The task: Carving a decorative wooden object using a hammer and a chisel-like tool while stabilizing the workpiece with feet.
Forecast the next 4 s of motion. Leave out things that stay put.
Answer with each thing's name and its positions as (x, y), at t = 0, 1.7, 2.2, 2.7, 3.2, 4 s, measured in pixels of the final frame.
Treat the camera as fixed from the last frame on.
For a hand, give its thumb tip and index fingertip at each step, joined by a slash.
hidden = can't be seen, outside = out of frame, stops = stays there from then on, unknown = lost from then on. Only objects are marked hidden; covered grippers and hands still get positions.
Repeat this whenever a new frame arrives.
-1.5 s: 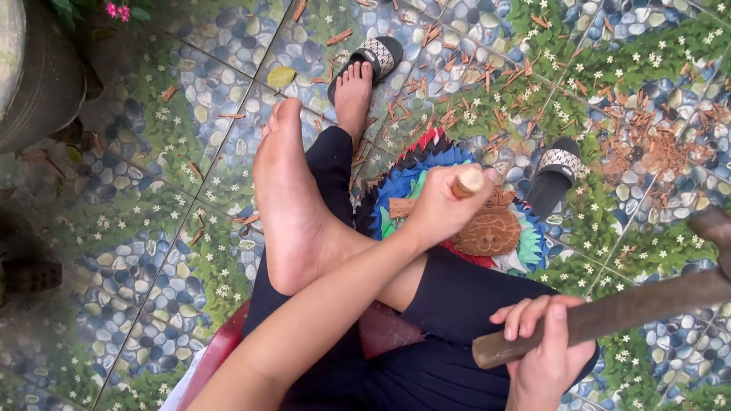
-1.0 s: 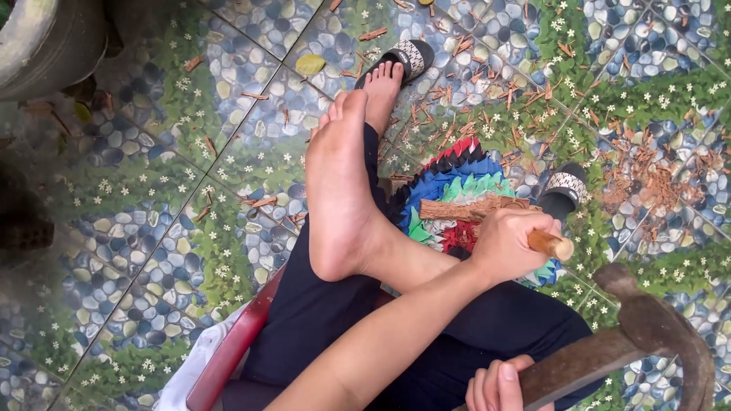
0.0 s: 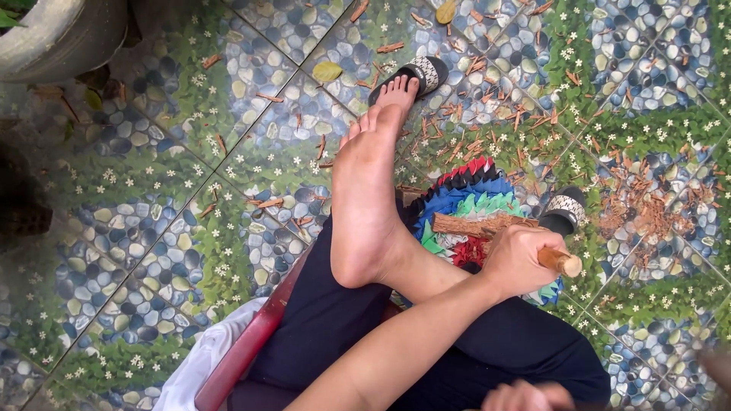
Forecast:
claw hammer with wooden handle: (717, 368) outside outside outside (605, 297) (623, 307)
chisel with wooden handle: (551, 259) outside outside outside (509, 149) (487, 158)
left hand: (563, 258)/(546, 263) outside outside outside (560, 144)/(519, 172) (520, 154)/(493, 178)

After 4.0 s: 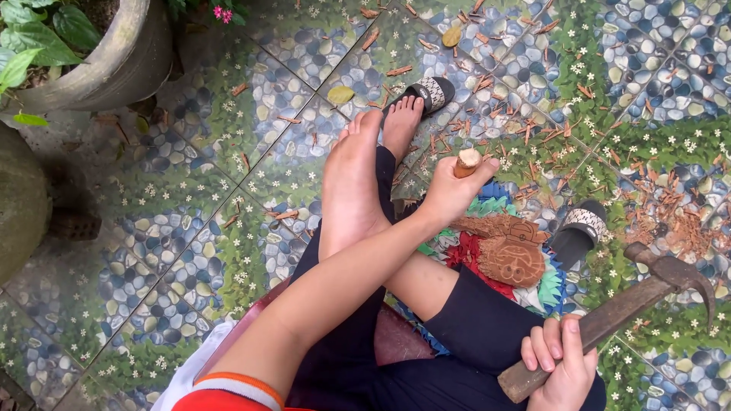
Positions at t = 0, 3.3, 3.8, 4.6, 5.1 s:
claw hammer with wooden handle: (611, 316) (621, 295) (557, 212) (550, 199) (547, 201)
chisel with wooden handle: (465, 167) (527, 261) (486, 163) (452, 206) (453, 216)
carved wooden piece: (506, 245) (506, 245) (498, 236) (487, 237) (488, 241)
left hand: (495, 162)/(471, 185) (523, 265)/(513, 266) (515, 168)/(499, 184) (443, 215)/(443, 199) (439, 211)/(443, 203)
right hand: (569, 321)/(565, 330) (590, 271)/(583, 310) (531, 220)/(525, 231) (520, 216)/(513, 227) (519, 218)/(512, 228)

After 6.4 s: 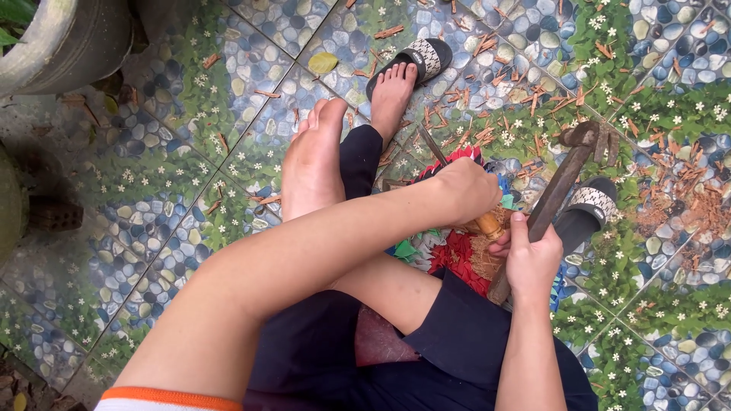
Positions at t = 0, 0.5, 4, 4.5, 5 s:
claw hammer with wooden handle: (553, 196) (555, 198) hidden (629, 357) (629, 322)
chisel with wooden handle: (485, 220) (530, 96) (507, 236) stops
carved wooden piece: (482, 249) (484, 232) (491, 264) stops
left hand: (471, 199)/(473, 200) (559, 102)/(537, 84) (500, 246)/(512, 248) (493, 250)/(522, 227) (500, 246)/(493, 254)

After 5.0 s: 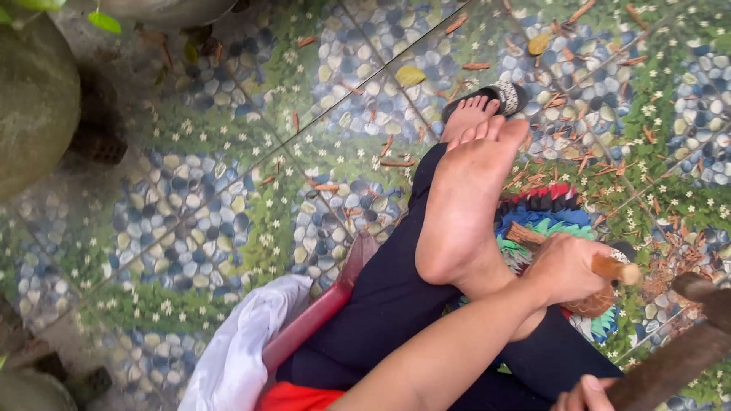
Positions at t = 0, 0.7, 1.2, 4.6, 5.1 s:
claw hammer with wooden handle: (676, 365) (697, 388) (658, 380) hidden (682, 260)
chisel with wooden handle: (607, 267) (601, 256) (631, 216) (613, 236) (609, 231)
carved wooden piece: (583, 299) (583, 299) (583, 299) (583, 299) (586, 281)
left hand: (597, 276)/(594, 282) (623, 269)/(583, 258) (661, 237)/(625, 238) (631, 252)/(600, 250) (624, 248)/(598, 245)
right hand: (588, 375)/outside (606, 386)/(600, 408) (591, 380)/(582, 393) unknown

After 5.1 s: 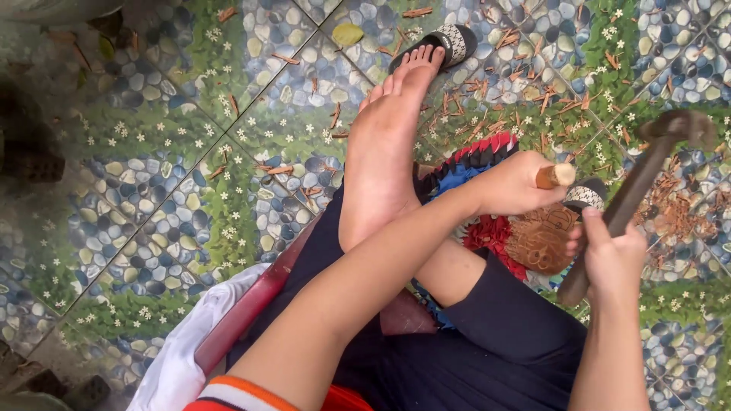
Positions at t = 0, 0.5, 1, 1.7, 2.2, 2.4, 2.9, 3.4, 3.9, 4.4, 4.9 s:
claw hammer with wooden handle: (628, 196) (587, 197) (587, 193) (586, 194) (585, 194) (585, 196) outside (592, 266) (592, 279) (655, 291) (580, 279)
chisel with wooden handle: (548, 177) (539, 118) (560, 135) (544, 153) (542, 155) (550, 162) (544, 174) (537, 176) (539, 184) (537, 180) (547, 180)
left hand: (565, 193)/(538, 194) (554, 133)/(533, 141) (568, 150)/(551, 164) (558, 163)/(536, 178) (559, 164)/(536, 180) (566, 165)/(543, 182) (567, 182)/(531, 191) (560, 188)/(526, 188) (557, 195)/(525, 196) (557, 197)/(524, 200) (569, 196)/(529, 203)
right hand: (588, 207)/(589, 219) (559, 211)/(558, 221) (560, 209)/(555, 221) (560, 209)/(556, 223) (560, 209)/(555, 223) (559, 209)/(553, 222) (637, 283)/(626, 297) (529, 293)/(530, 315) (536, 309)/(544, 340) (543, 317)/(547, 341) (547, 330)/(557, 356)

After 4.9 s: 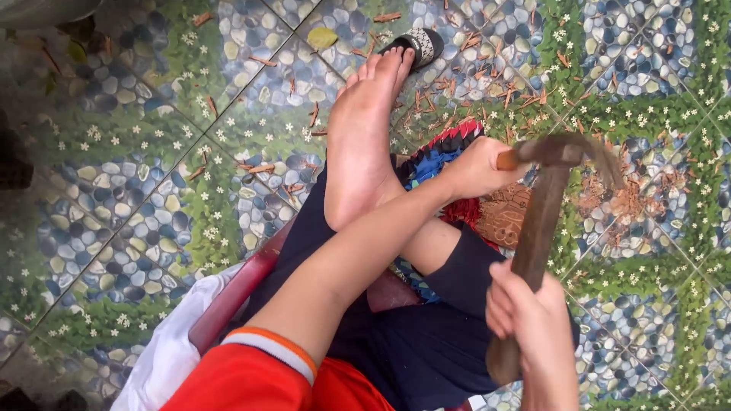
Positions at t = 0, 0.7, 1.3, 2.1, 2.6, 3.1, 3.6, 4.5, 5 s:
claw hammer with wooden handle: (537, 234) (531, 229) (536, 188) (540, 178) (543, 176) (541, 174) (539, 177) (553, 231) (544, 227)
chisel with wooden handle: (507, 161) (502, 156) (495, 156) (494, 114) (482, 107) (504, 131) (504, 158) (495, 158) (495, 157)
carved wooden piece: (503, 211) (503, 211) (495, 218) (491, 209) (494, 208) (489, 206) (492, 210) (518, 216) (518, 216)
left hand: (526, 174)/(493, 182) (518, 178)/(497, 182) (511, 166)/(494, 175) (504, 130)/(496, 139) (492, 125)/(486, 134) (514, 148)/(501, 156) (524, 163)/(502, 176) (520, 163)/(488, 172) (522, 163)/(490, 171)
right hand: (514, 281)/(524, 302) (492, 271)/(504, 289) (516, 197)/(517, 206) (518, 192)/(514, 204) (517, 194)/(511, 205) (517, 193)/(512, 204) (517, 193)/(512, 203) (517, 256)/(532, 294) (513, 257)/(516, 275)

